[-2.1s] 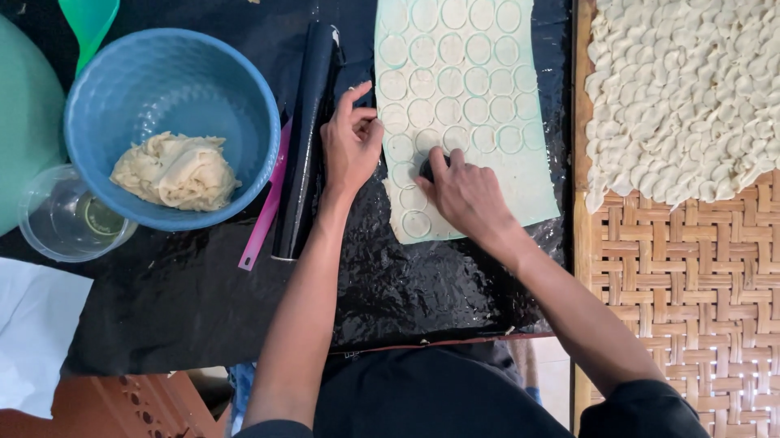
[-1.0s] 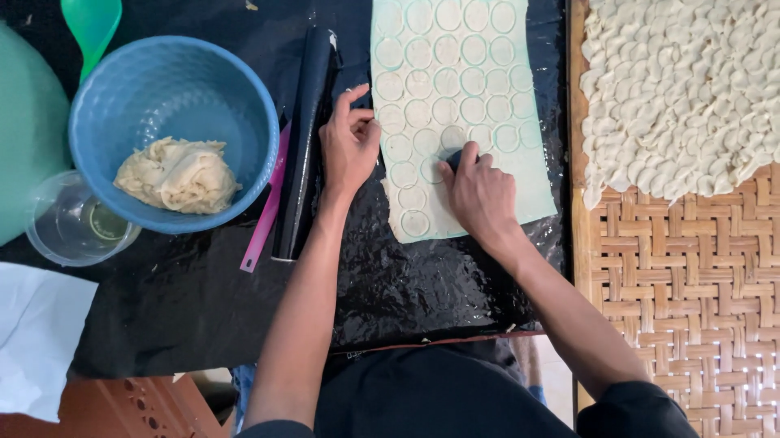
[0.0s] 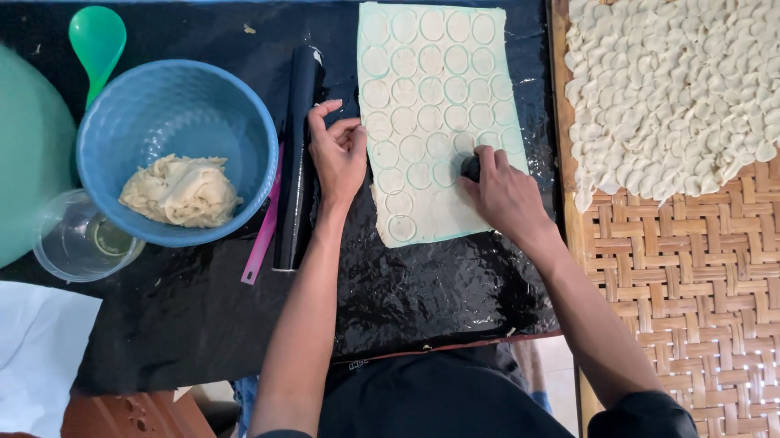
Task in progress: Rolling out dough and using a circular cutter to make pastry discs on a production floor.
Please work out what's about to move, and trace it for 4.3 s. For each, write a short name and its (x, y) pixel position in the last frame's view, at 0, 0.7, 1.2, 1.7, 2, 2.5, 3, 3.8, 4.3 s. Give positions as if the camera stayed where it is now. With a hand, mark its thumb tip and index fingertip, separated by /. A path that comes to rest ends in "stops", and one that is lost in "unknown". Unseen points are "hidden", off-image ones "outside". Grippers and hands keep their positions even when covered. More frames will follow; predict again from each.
small black round cutter: (472, 168) (466, 170) (505, 171) (489, 170) (490, 169) (519, 166) (515, 163) (443, 202) (411, 187)
right hand: (461, 178)/(483, 153) (454, 173)/(483, 163) (498, 178)/(521, 158) (479, 173)/(508, 168) (480, 170)/(508, 166) (507, 174)/(534, 157) (508, 164)/(536, 160) (429, 207)/(455, 193) (402, 193)/(431, 179)

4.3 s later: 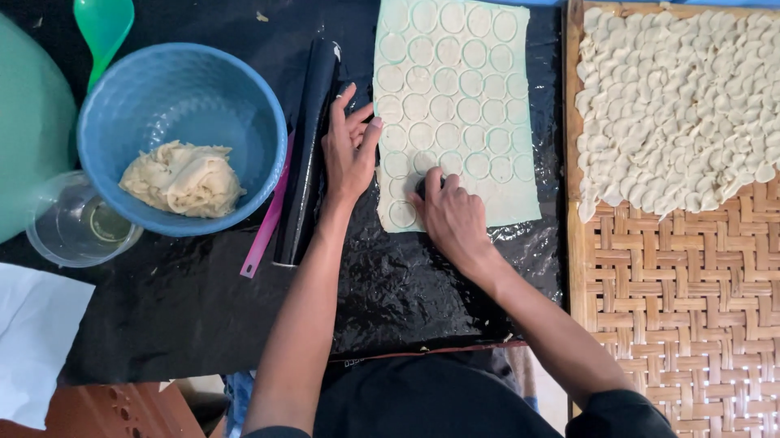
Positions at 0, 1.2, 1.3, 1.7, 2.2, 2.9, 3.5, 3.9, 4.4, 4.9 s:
small black round cutter: (423, 189) (464, 192) (459, 191) (456, 193) (497, 181) (485, 188) (520, 194) (509, 197) (577, 191) (538, 196)
right hand: (413, 194)/(443, 181) (453, 202)/(474, 178) (448, 203)/(468, 179) (443, 202)/(463, 183) (485, 183)/(506, 170) (470, 196)/(499, 185) (510, 200)/(536, 184) (502, 197)/(532, 191) (568, 186)/(592, 178) (524, 200)/(553, 201)

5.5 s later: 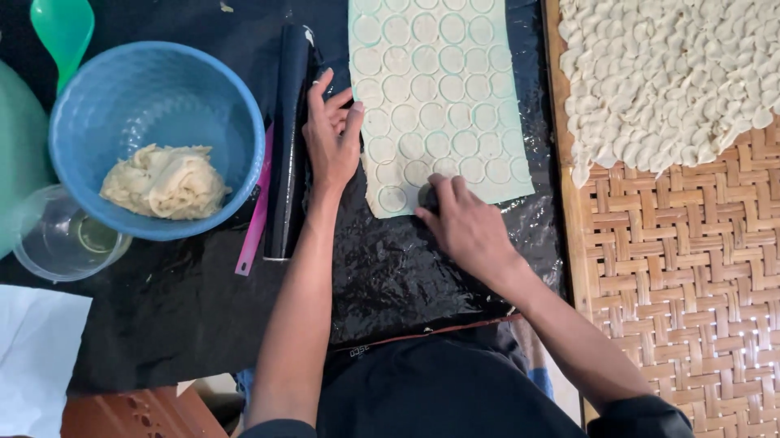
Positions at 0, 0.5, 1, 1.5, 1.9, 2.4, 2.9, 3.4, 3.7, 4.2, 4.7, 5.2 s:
small black round cutter: (429, 196) (412, 204) (456, 194) (444, 199) (468, 189) (479, 197) (491, 195) (547, 188) (550, 200) (554, 142) (520, 69) (525, 96)
green mat with rolled dough sheet: (436, 95) (436, 98) (438, 97) (439, 97) (439, 98) (440, 98) (439, 97) (441, 98) (438, 106) (429, 128) (434, 150) (431, 152)
left hand: (358, 105)/(330, 71) (359, 105)/(330, 69) (360, 105)/(332, 69) (359, 105)/(331, 69) (360, 106)/(332, 70) (359, 106)/(333, 70) (358, 105)/(332, 69) (357, 106)/(333, 70) (350, 100)/(362, 84) (351, 143)/(366, 131) (357, 176)/(370, 164) (360, 183)/(367, 171)
right hand: (420, 208)/(440, 177) (403, 215)/(422, 186) (443, 201)/(467, 178) (434, 206)/(460, 183) (454, 197)/(479, 183) (463, 202)/(494, 188) (480, 198)/(506, 187) (530, 191)/(559, 179) (536, 195)/(561, 189) (543, 142)/(567, 134) (496, 80)/(537, 38) (250, 260)/(242, 246)

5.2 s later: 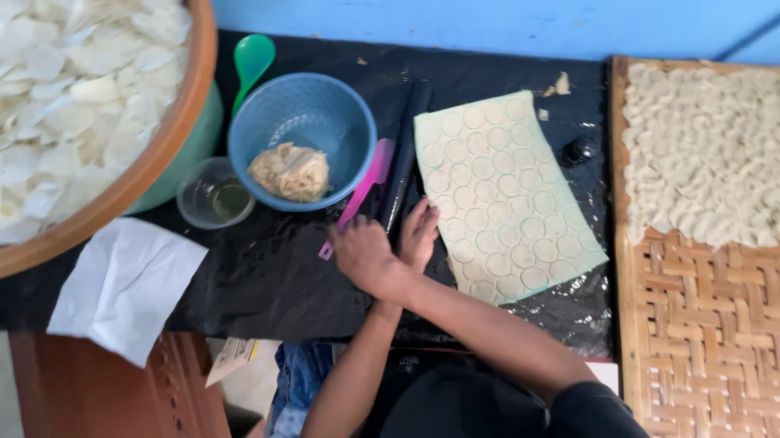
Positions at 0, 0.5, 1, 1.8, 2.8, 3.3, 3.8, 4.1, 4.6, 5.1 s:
green mat with rolled dough sheet: (502, 197) (500, 199) (499, 188) (510, 185) (513, 183) (513, 184) (513, 188) (514, 188) (515, 189) (511, 184)
pink plastic spatula: (362, 192) (360, 183) (392, 197) (524, 222) (525, 210) (531, 212) (522, 215) (516, 218) (521, 216) (609, 258)
small dough disc: hidden hidden hidden (551, 164) (551, 164) (551, 164) (551, 164) (532, 163) (532, 163) (621, 199)
left hand: (436, 210)/(442, 203) (443, 211)/(447, 201) (429, 197)/(432, 185) (437, 168)/(453, 161) (445, 169)/(459, 160) (445, 167)/(460, 161) (443, 170)/(457, 162) (442, 170)/(457, 163) (447, 173)/(460, 163) (448, 174)/(455, 163)
right hand: (338, 244)/(335, 232) (348, 213)/(356, 207) (422, 264)/(444, 227) (532, 249)/(536, 233) (535, 240)/(539, 221) (543, 237)/(544, 219) (536, 237)/(537, 227) (535, 243)/(532, 235) (540, 245)/(526, 237) (611, 290)/(599, 282)

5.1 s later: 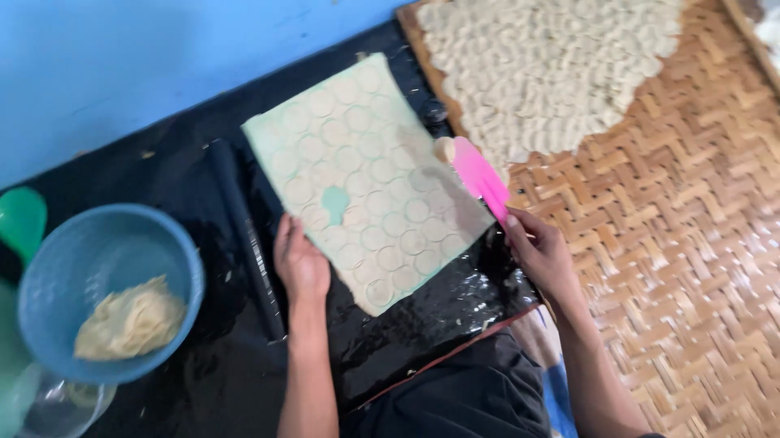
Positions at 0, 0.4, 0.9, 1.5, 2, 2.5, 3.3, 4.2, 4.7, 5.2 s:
pink plastic spatula: (490, 190) (561, 211) (571, 205) (382, 227) (378, 230) (383, 229) (384, 215) (383, 229) (385, 230) (389, 232)
small dough disc: (446, 150) (522, 164) (512, 170) hidden hidden hidden hidden hidden hidden hidden
small dough disc: hidden hidden hidden (316, 224) (316, 224) (316, 224) (316, 224) (326, 217) (331, 225) (334, 225)
left hand: (297, 218)/(300, 200) (301, 220)/(308, 197) (303, 225)/(311, 200) (292, 230)/(303, 203) (289, 228)/(305, 203) (284, 229)/(304, 203) (285, 228)/(304, 201) (288, 228)/(306, 206) (291, 227)/(307, 201) (313, 226)/(308, 202)
right hand: (507, 222)/(496, 216) (571, 238)/(573, 228) (576, 238)/(575, 217) (406, 250)/(403, 228) (400, 251)/(396, 232) (408, 251)/(406, 232) (411, 238)/(406, 217) (407, 251)/(399, 236) (410, 249)/(407, 233) (417, 252)/(408, 242)

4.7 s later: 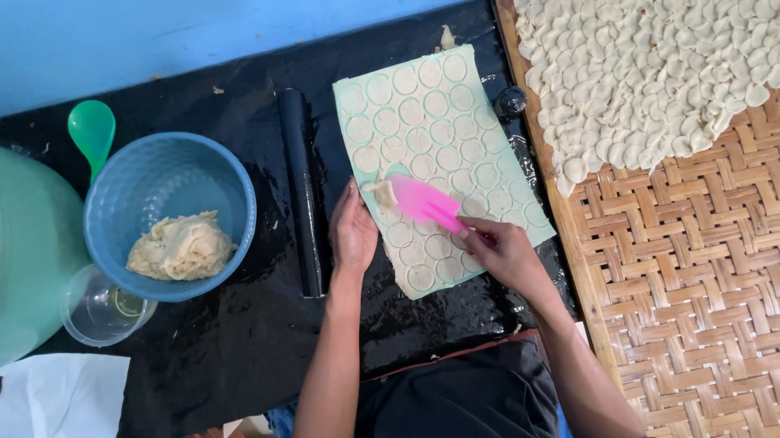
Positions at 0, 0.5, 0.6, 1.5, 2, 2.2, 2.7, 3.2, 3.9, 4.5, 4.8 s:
pink plastic spatula: (440, 211) (442, 214) (443, 212) (436, 207) (442, 200) (451, 196) (449, 197) (432, 200) (431, 158) (375, 152) (372, 153)
small dough disc: (386, 193) (388, 194) (390, 190) (385, 179) (394, 178) (393, 178) (393, 179) (386, 170) (396, 173) stops
left hand: (349, 186)/(369, 164) (369, 190)/(368, 165) (370, 190)/(368, 165) (385, 196)/(370, 168) stops
right hand: (462, 236)/(461, 220) (468, 241)/(459, 228) (468, 239)/(459, 227) (450, 232)/(449, 217) (461, 229)/(452, 218) (467, 227)/(466, 213) (466, 221)/(469, 209) (461, 221)/(450, 225) (438, 190)/(448, 189) (400, 185)/(402, 166) (392, 182)/(404, 173)

